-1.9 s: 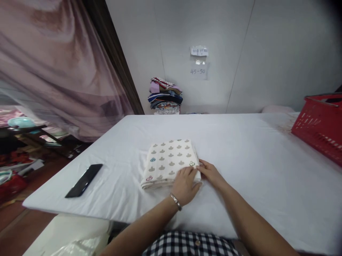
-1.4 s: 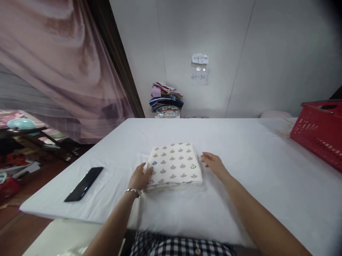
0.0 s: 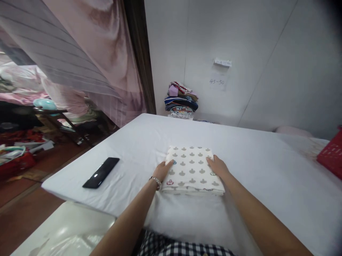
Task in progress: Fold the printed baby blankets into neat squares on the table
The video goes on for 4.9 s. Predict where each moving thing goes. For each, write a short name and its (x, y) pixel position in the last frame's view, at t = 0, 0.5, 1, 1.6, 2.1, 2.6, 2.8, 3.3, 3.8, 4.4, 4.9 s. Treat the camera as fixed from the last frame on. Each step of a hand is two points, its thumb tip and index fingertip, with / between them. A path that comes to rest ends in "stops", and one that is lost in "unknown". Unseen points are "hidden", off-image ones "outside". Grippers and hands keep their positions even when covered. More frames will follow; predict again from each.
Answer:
white printed baby blanket: (192, 169) (191, 171) (191, 173) (206, 127) (200, 166) (199, 171) stops
left hand: (173, 161)/(171, 166) (173, 166)/(171, 166) (173, 168)/(171, 167) (182, 164)/(183, 166) (168, 170)/(174, 174) (171, 174)/(172, 170) (174, 174)/(177, 172) (170, 174)/(175, 173) (166, 177)/(172, 176) (178, 180)/(181, 181) (180, 178)/(181, 179)

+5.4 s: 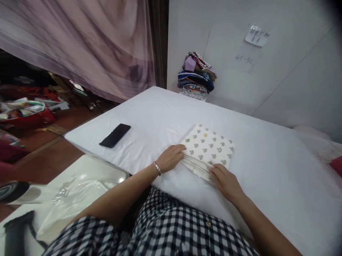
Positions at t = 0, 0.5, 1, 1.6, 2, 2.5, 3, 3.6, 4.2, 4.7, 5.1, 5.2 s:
left hand: (183, 157)/(182, 158) (182, 161)/(182, 159) (183, 159)/(183, 158) (183, 155)/(182, 156) (181, 159)/(181, 158) (179, 155)/(181, 154) (175, 152)/(179, 150) (172, 156)/(175, 153) (175, 158)/(176, 152) (174, 156)/(176, 152) stops
right hand: (214, 173)/(209, 172) (210, 176)/(207, 175) (212, 174)/(208, 174) (213, 176)/(207, 172) (211, 175)/(205, 166) (202, 171)/(199, 167) (202, 169)/(198, 166) (202, 169)/(199, 166) (203, 170)/(199, 166) (203, 172)/(198, 167) (196, 178)/(195, 170) (196, 179)/(195, 170)

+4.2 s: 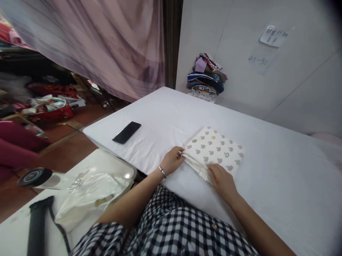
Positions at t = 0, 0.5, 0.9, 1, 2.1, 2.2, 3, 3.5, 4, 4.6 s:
left hand: (183, 158)/(184, 152) (182, 155)/(185, 152) (181, 154)/(182, 151) (181, 154)/(182, 152) (179, 155)/(179, 155) (179, 155)/(179, 155) (183, 157)/(189, 157) (188, 160)/(190, 159) (186, 158)/(186, 160) (198, 151)/(191, 154)
right hand: (211, 171)/(207, 167) (211, 174)/(206, 169) (204, 179)/(203, 171) (204, 181)/(203, 171) (209, 179)/(203, 173) (209, 179)/(203, 173) (210, 182)/(206, 172) (211, 180)/(205, 175) (214, 182)/(207, 177) (210, 167)/(213, 156)

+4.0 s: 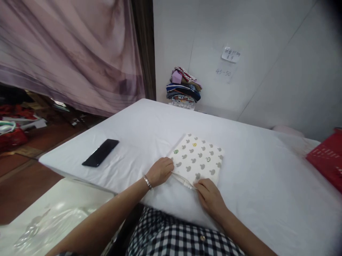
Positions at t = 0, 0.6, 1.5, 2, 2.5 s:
left hand: (171, 170)/(171, 173) (182, 161)/(175, 165) (188, 165)/(188, 154) (184, 151)/(177, 144) (184, 152)/(186, 156)
right hand: (200, 190)/(193, 187) (196, 175)/(197, 163) (204, 160)/(207, 152) (209, 186)/(213, 172) (223, 174)/(217, 170)

